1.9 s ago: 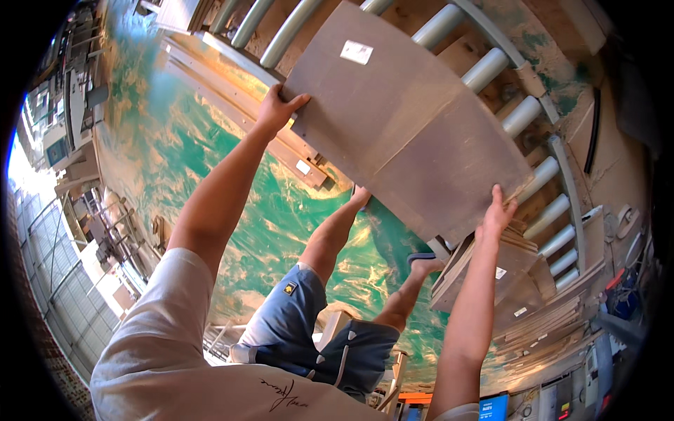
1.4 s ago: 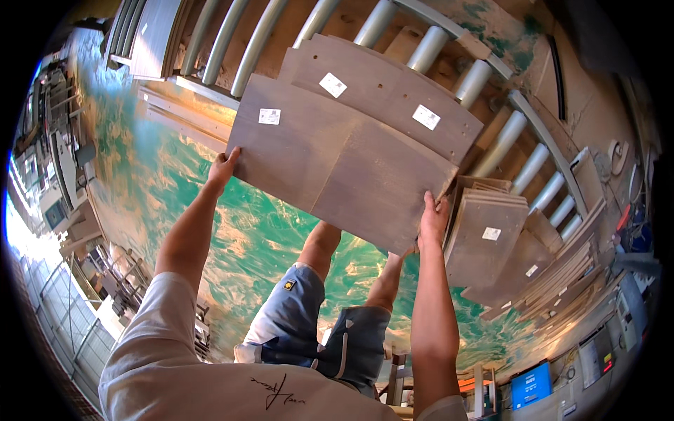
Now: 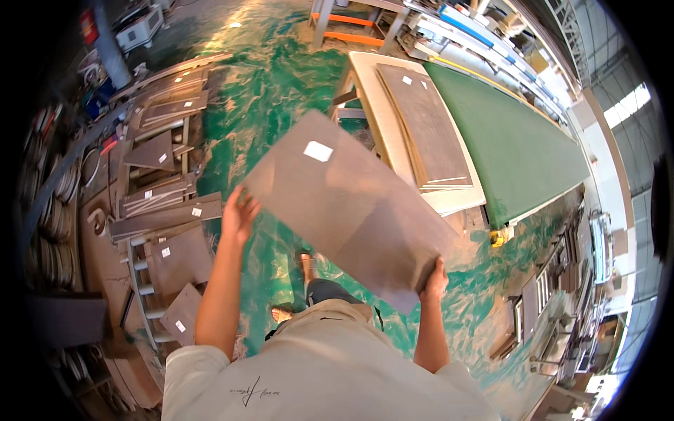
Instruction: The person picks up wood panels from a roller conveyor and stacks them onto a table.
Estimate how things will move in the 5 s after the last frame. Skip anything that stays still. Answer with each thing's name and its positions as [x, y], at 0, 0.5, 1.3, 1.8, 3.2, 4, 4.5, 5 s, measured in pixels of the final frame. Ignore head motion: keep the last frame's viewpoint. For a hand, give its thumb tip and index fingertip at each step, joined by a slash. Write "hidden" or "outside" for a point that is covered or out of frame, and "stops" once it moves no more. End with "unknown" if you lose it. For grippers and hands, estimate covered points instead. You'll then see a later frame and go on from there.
large brown wood panel with label: [342, 210] [436, 180] [430, 129] [430, 130] [420, 136] [418, 137] [377, 132] [240, 255]
left hand: [238, 188]/[245, 186] [391, 118]/[383, 124] [390, 133]/[378, 136] [266, 291]/[256, 292] [333, 182]/[328, 184] [409, 160]/[406, 175] [348, 159]/[352, 176] [254, 305]/[269, 302]
right hand: [441, 257]/[433, 259] [466, 250]/[456, 253] [460, 189]/[448, 191] [412, 205]/[405, 207] [456, 163]/[461, 161] [451, 164]/[456, 165] [420, 149]/[413, 156] [285, 218]/[289, 223]

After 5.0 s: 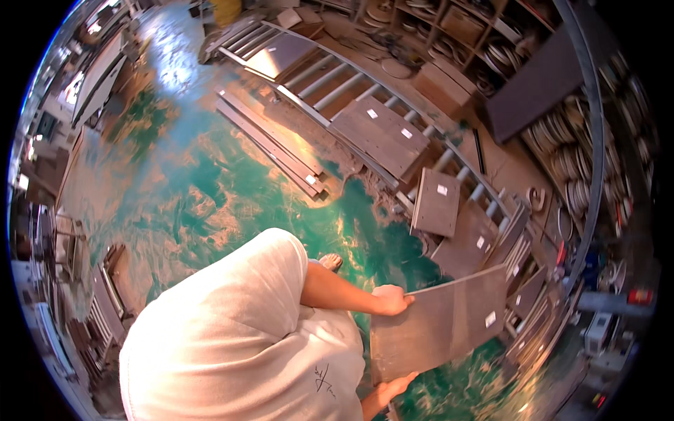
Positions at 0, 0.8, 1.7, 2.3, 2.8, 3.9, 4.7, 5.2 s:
large brown wood panel with label: [440, 324] [402, 198] [282, 102] [286, 52] [277, 56] stops
small brown drilled panel: [398, 145] [398, 145] [398, 145] [398, 145] [398, 145] [399, 151] [426, 211] [434, 219]
small brown drilled panel: [362, 123] [362, 123] [362, 123] [362, 123] [362, 123] [368, 124] [402, 125] [437, 165]
left hand: [413, 298]/[397, 302] [360, 207]/[349, 217] [222, 129]/[227, 138] [174, 189]/[175, 192] [195, 155]/[192, 161] [350, 123]/[346, 127] [373, 122]/[372, 125] [408, 169]/[408, 171]
right hand: [419, 373]/[408, 363] [430, 248]/[417, 251] [301, 113]/[299, 127] [294, 56]/[295, 64] [274, 139]/[276, 144] [410, 161]/[407, 169] [422, 218]/[415, 213] [417, 234]/[408, 234]

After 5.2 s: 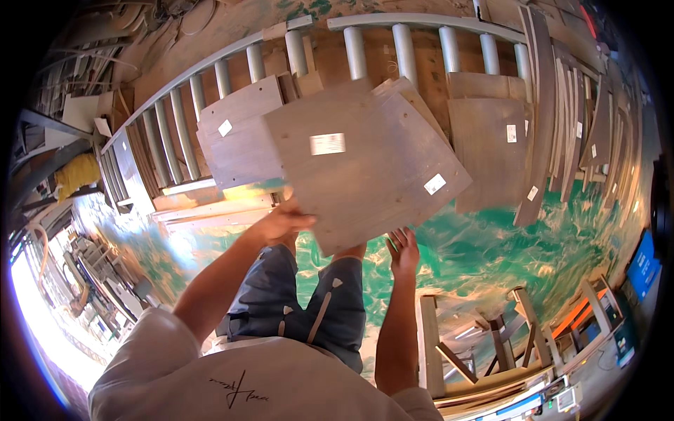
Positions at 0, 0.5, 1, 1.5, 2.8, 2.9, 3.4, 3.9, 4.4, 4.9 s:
small brown drilled panel: [342, 168] [407, 166] [417, 153] stops
bunch of brown panels with corner holes: [242, 132] [242, 132] [248, 130] [245, 139] [247, 136] [247, 135] [242, 140] [236, 139] [250, 162] [255, 165]
left hand: [312, 219]/[319, 202] [400, 219]/[396, 221] [230, 161]/[221, 162] [234, 167]/[225, 171] [218, 149]/[212, 154] [219, 149]/[212, 154] [212, 151]/[214, 157] [208, 145]/[213, 153] [229, 162]/[221, 167] [234, 170]/[226, 176]
right hand: [413, 230]/[404, 226] [455, 223]/[456, 220] [297, 131]/[309, 125] [291, 147]/[308, 136] [317, 94]/[349, 91] [317, 94]/[349, 91] [315, 102]/[338, 104] [278, 109]/[307, 103] [309, 146]/[329, 144] [317, 153]/[338, 146]

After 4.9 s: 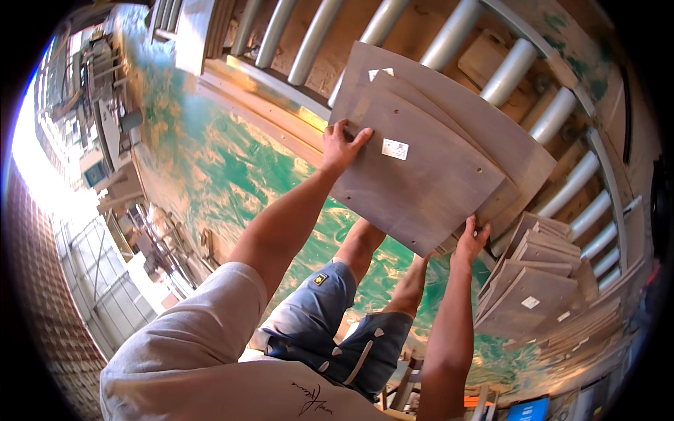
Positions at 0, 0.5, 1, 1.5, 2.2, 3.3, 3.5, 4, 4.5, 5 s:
bunch of brown panels with corner holes: [416, 172] [417, 176] [420, 173] [425, 162] [427, 243] outside outside stops
left hand: [370, 133]/[345, 122] [368, 148]/[344, 139] [368, 146]/[344, 139] [366, 128]/[342, 123] [319, 149]/[301, 114] outside outside outside outside outside
right hand: [474, 215]/[487, 217] [478, 225]/[491, 227] [487, 220]/[500, 221] [494, 203]/[507, 202] [497, 302]/[506, 293] outside/[332, 420] [318, 411]/[320, 405] [326, 410]/[328, 404] [331, 412]/[334, 405] [333, 410]/[334, 402]

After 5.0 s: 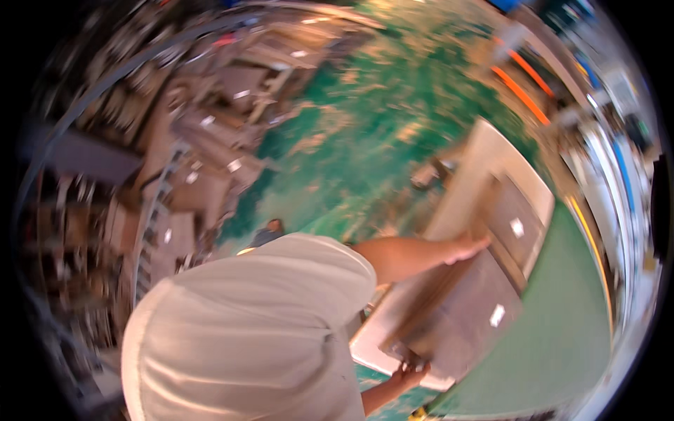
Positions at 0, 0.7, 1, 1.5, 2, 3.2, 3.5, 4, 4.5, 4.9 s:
bunch of plain brown panels: [198, 187] [198, 187] [198, 187] [198, 187] [198, 187] [198, 187] [214, 189] [214, 189] [214, 191] [208, 181]
left hand: [486, 238]/[466, 231] [209, 195]/[214, 201] [205, 215]/[202, 222] [184, 250]/[191, 264] [184, 259]/[194, 250] [208, 239]/[211, 242] [217, 225]/[221, 232] [209, 211]/[217, 221] [206, 215]/[216, 220] [197, 206]/[210, 206]
right hand: [430, 365]/[426, 361] [296, 161]/[301, 158] [252, 151]/[255, 152] [194, 187]/[199, 189] [179, 207]/[186, 213] [195, 169]/[199, 166] [213, 163]/[223, 156] [208, 163]/[219, 159] [206, 167]/[217, 165] [200, 158]/[212, 156]

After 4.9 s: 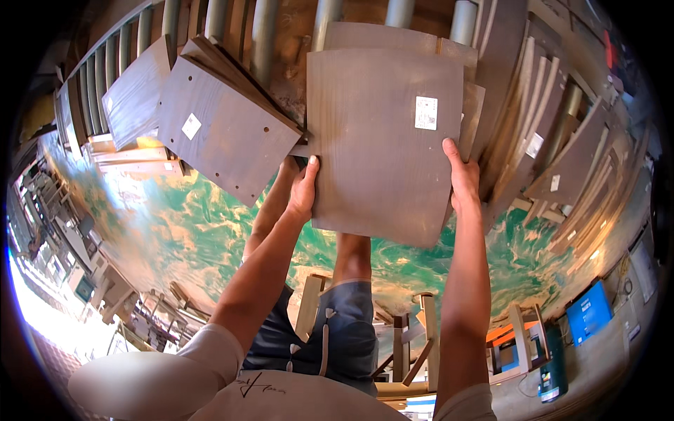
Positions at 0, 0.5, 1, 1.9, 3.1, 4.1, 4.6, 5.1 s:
small brown drilled panel: [225, 131] [225, 131] [225, 131] [225, 131] [225, 131] [214, 122] [236, 99] [169, 93]
thick stack of small drilled panels: [229, 124] [229, 124] [229, 124] [229, 124] [229, 124] [221, 117] [242, 95] [167, 93]
bunch of plain brown panels: [384, 139] [441, 317] outside [331, 418] hidden hidden hidden hidden
left hand: [314, 157]/[327, 161] [348, 293]/[351, 266] outside outside/[335, 408] [144, 209]/[150, 195] [185, 77]/[203, 83] [195, 88]/[214, 97] [163, 109]/[175, 115]
right hand: [447, 142]/[449, 144] [473, 376]/[475, 349] outside outside [276, 283]/[280, 270] [295, 152]/[288, 145] [330, 95]/[325, 99] [164, 72]/[179, 57]

